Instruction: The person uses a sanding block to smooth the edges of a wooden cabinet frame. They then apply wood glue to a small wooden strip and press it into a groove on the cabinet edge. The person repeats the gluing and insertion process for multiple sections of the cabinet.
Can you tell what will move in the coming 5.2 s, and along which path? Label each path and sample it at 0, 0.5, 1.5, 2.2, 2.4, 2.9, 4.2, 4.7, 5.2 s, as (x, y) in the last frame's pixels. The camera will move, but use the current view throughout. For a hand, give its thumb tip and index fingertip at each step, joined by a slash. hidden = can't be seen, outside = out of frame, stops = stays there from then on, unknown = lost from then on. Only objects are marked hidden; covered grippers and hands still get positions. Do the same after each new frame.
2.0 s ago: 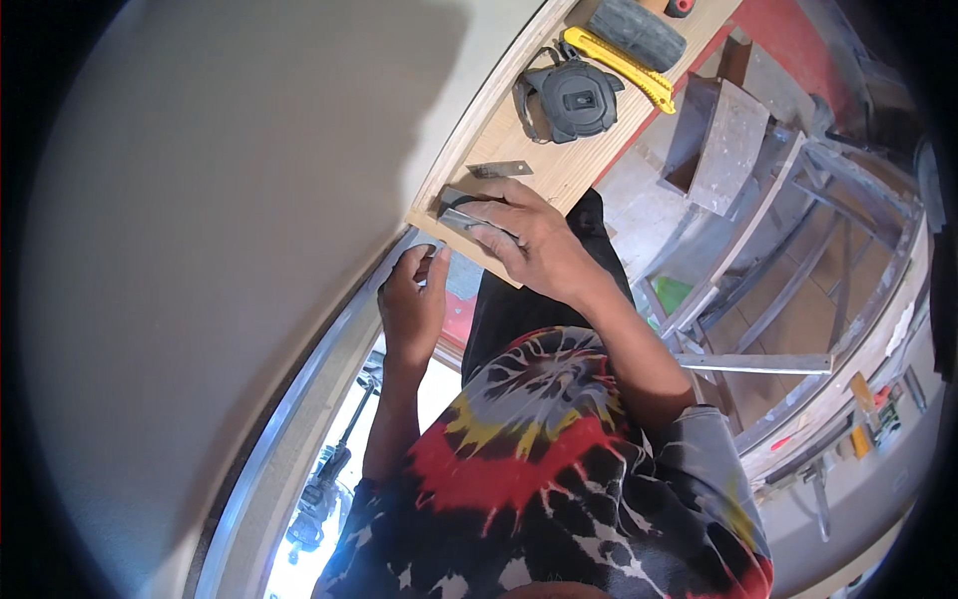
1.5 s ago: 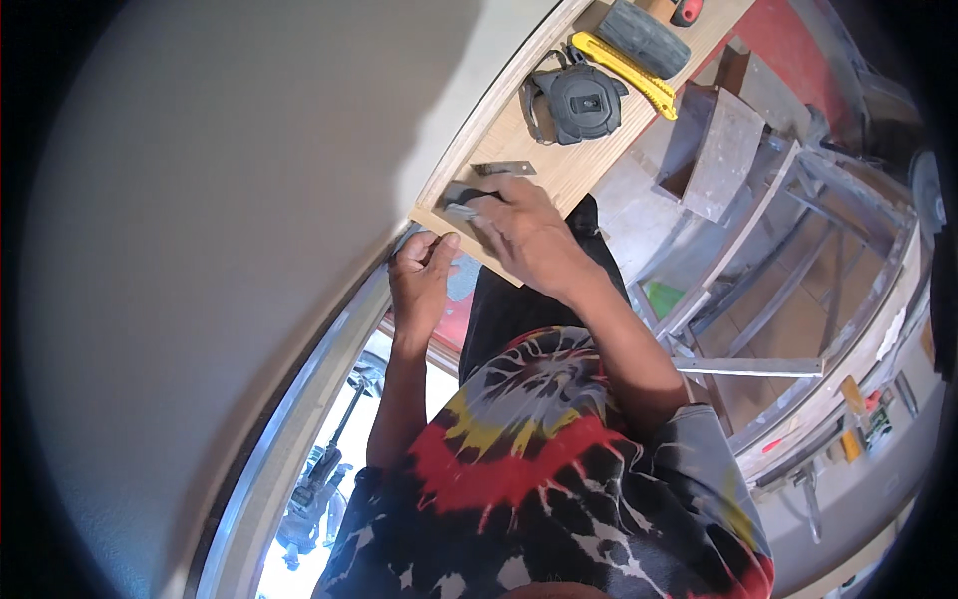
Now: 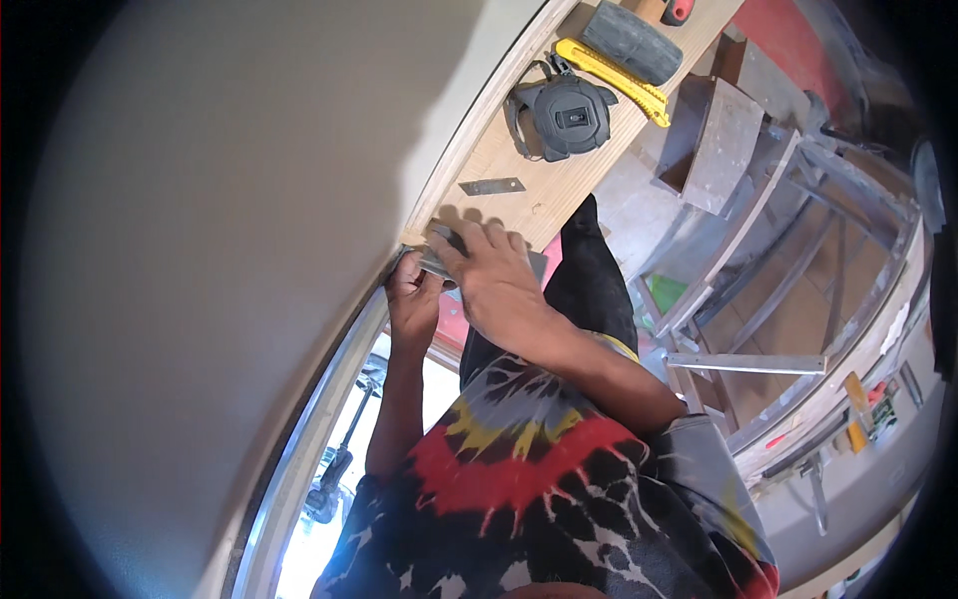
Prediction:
dark gray sanding block: (476, 267) (477, 272) (637, 221) (563, 43) stops
clear bottle of yellow glue: (859, 398) (859, 398) (859, 398) (859, 398) (859, 398) (859, 398) (859, 398) (860, 398) (889, 371)
left hand: (438, 259)/(440, 253) (437, 262)/(439, 246) (496, 278)/(490, 261) (585, 204)/(569, 202) (562, 210)/(541, 207) (664, 197)/(653, 192) (667, 178)/(653, 169) (693, 192)/(681, 179) (763, 198)/(747, 192)
right hand: (465, 279)/(442, 235) (458, 280)/(444, 237) (647, 206)/(650, 184) (726, 211)/(723, 212) (728, 202)/(724, 203) (727, 211)/(727, 219) (828, 339)/(827, 330) (855, 383)/(845, 408) (882, 353)/(878, 357)

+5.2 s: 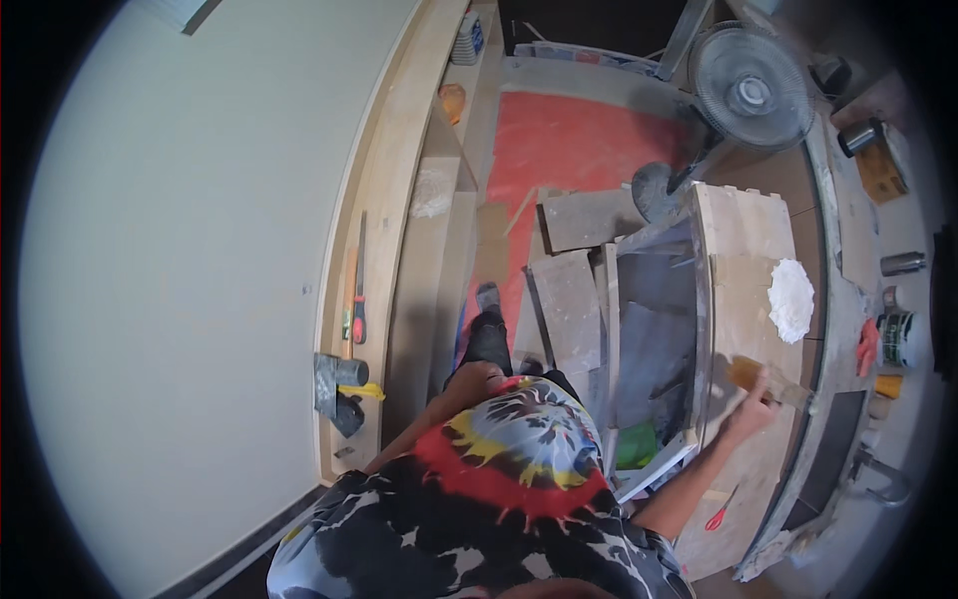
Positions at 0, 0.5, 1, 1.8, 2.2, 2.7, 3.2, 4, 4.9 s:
clear bottle of yellow glue: (765, 382) (516, 204) (448, 105) (521, 3) outside outside outside outside (475, 17)
left hand: (503, 381)/(497, 382) (498, 201)/(536, 215) (430, 109)/(457, 110) (500, 8)/(517, 10) outside outside outside outside (463, 14)/(467, 15)
right hand: (758, 367)/(769, 368) (504, 226)/(523, 198) (525, 174)/(538, 168) (586, 47)/(591, 55) (569, 13)/(576, 21) outside (563, 16)/(562, 21) (574, 16)/(577, 21) outside

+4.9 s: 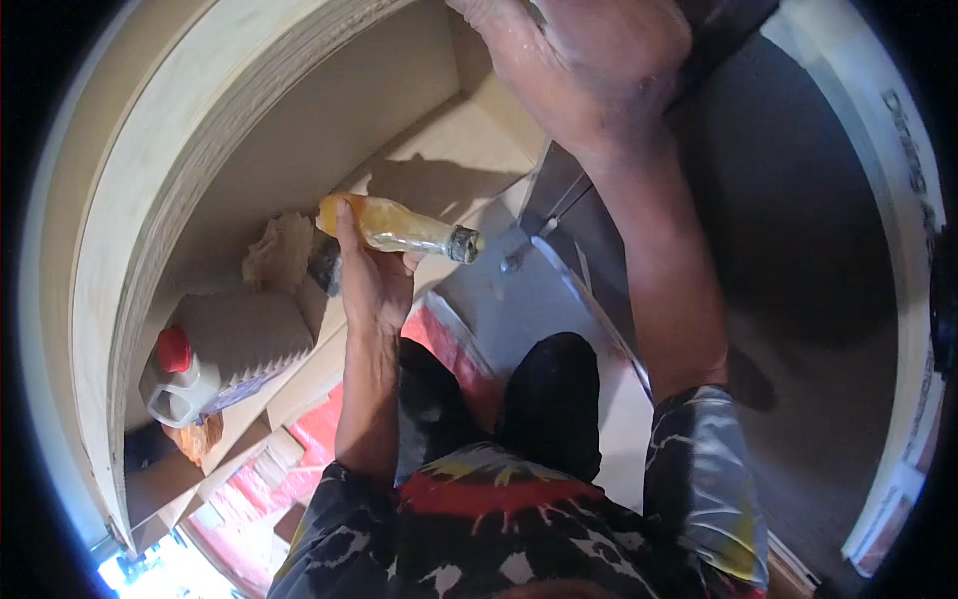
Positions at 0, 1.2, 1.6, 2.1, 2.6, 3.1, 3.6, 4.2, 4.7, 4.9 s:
clear bottle of yellow glue: (394, 228) (355, 209) (360, 232) (375, 238) (371, 246) (354, 251) (352, 254) (345, 250) (341, 252) (339, 256)
left hand: (340, 209)/(376, 200) (320, 206)/(336, 184) (312, 230)/(334, 206) (318, 236)/(350, 210) (344, 253)/(349, 215) (323, 250)/(328, 212) (333, 255)/(324, 216) (309, 256)/(319, 219) (308, 260)/(310, 223) (306, 261)/(308, 222)
right hand: outside (530, 303)/(533, 283) (472, 287)/(489, 236) (468, 295)/(484, 237) (473, 285)/(483, 236) (460, 287)/(466, 244) (459, 292)/(469, 241) (453, 286)/(463, 235) (457, 283)/(464, 232) (458, 278)/(452, 233)

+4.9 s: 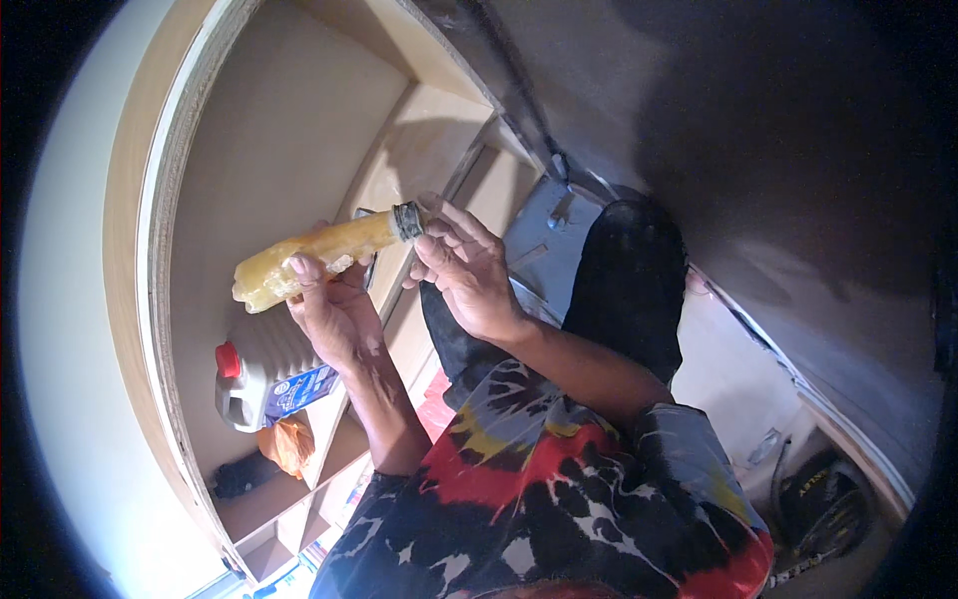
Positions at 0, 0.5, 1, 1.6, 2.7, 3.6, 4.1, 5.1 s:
clear bottle of yellow glue: (323, 255) (348, 256) (347, 241) (353, 231) (350, 231) (351, 282) (342, 259) (316, 264)
left hand: (292, 265)/(296, 238) (322, 264)/(328, 243) (341, 239)/(359, 223) (356, 225)/(375, 209) (353, 221)/(372, 205) (354, 267)/(383, 248) (346, 254)/(372, 233) (333, 252)/(354, 229)
right hand: (423, 239)/(417, 203) (427, 237)/(425, 201) (395, 100)/(398, 2) outside (423, 81)/(408, 16) (417, 35)/outside (414, 89)/(400, 13) (328, 58)/outside

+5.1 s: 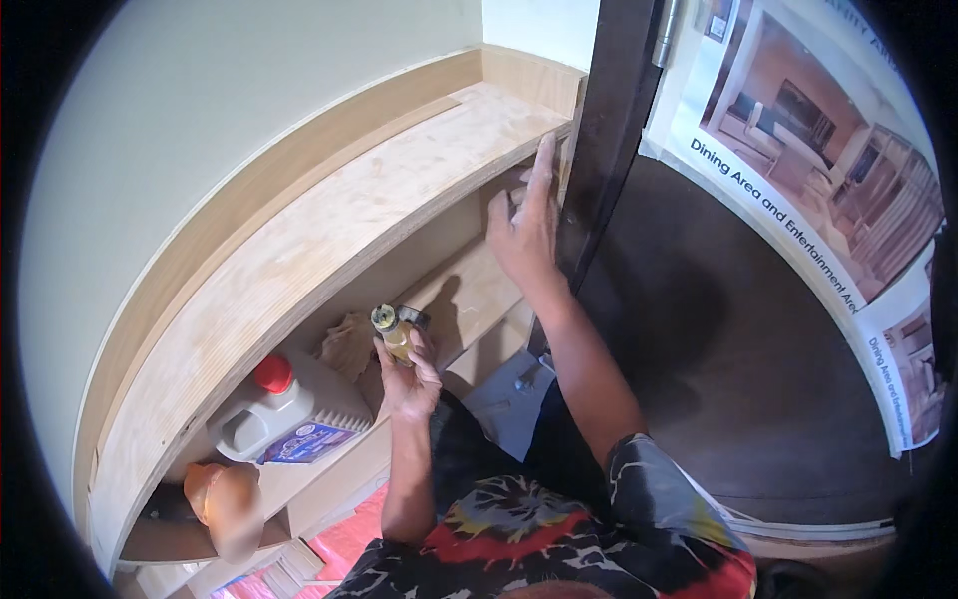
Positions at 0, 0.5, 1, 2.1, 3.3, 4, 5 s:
thin wooden strip: hidden hidden hidden (91, 472) hidden (380, 474) (453, 414)
left hand: (376, 337)/(409, 326) (397, 356)/(445, 343) (404, 369)/(442, 354) (90, 482)/(87, 483) unknown
right hand: (507, 199)/(551, 143) (509, 194)/(560, 142) (480, 218)/(508, 165) (481, 246)/(473, 215) (500, 279)/(498, 270) (396, 482)/(374, 461) (464, 453)/(455, 432)

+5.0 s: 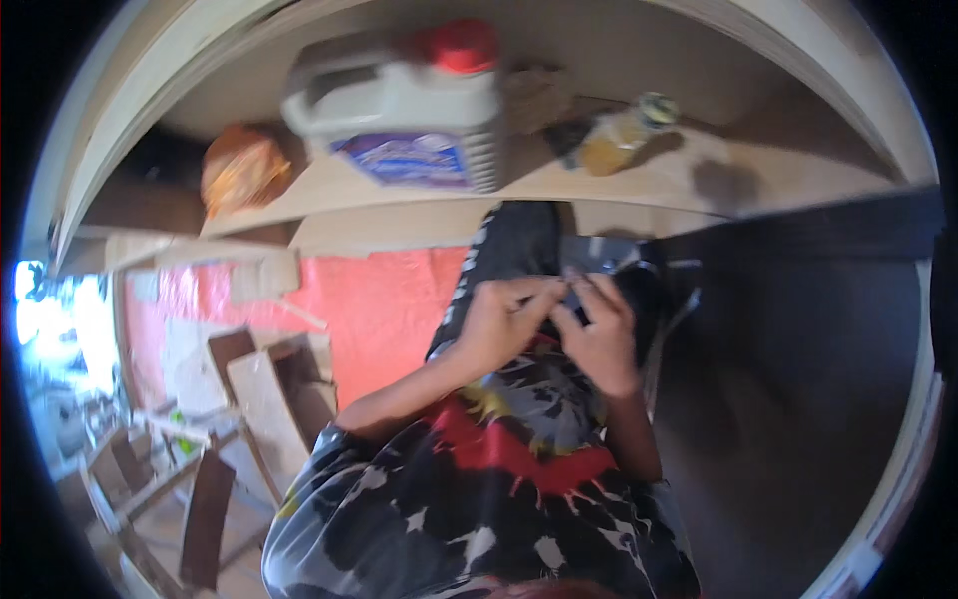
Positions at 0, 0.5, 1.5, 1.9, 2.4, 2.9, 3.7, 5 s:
clear bottle of yellow glue: (623, 136) (623, 136) (623, 136) (623, 136) (633, 140) (683, 181) (691, 211) (670, 216)
thin wooden strip: (588, 257) (620, 256) (609, 326) (608, 334) (659, 325) (715, 338) (715, 321) (698, 327)
short wooden strip offcut: hidden (527, 258) (527, 175) (561, 167) hidden hidden hidden hidden
left hand: (556, 290)/(561, 285) (475, 247)/(491, 250) (511, 186)/(523, 191) (558, 213)/(543, 190) (629, 168)/(625, 123) (634, 182)/(682, 147) (638, 188)/(706, 183) (614, 203)/(687, 181)
right hand: (562, 303)/(573, 275) (670, 262)/(649, 251) (616, 302)/(615, 285) (622, 314)/(614, 304) (644, 314)/(642, 306) (712, 312)/(710, 305) (722, 312)/(717, 291) (704, 318)/(702, 297)

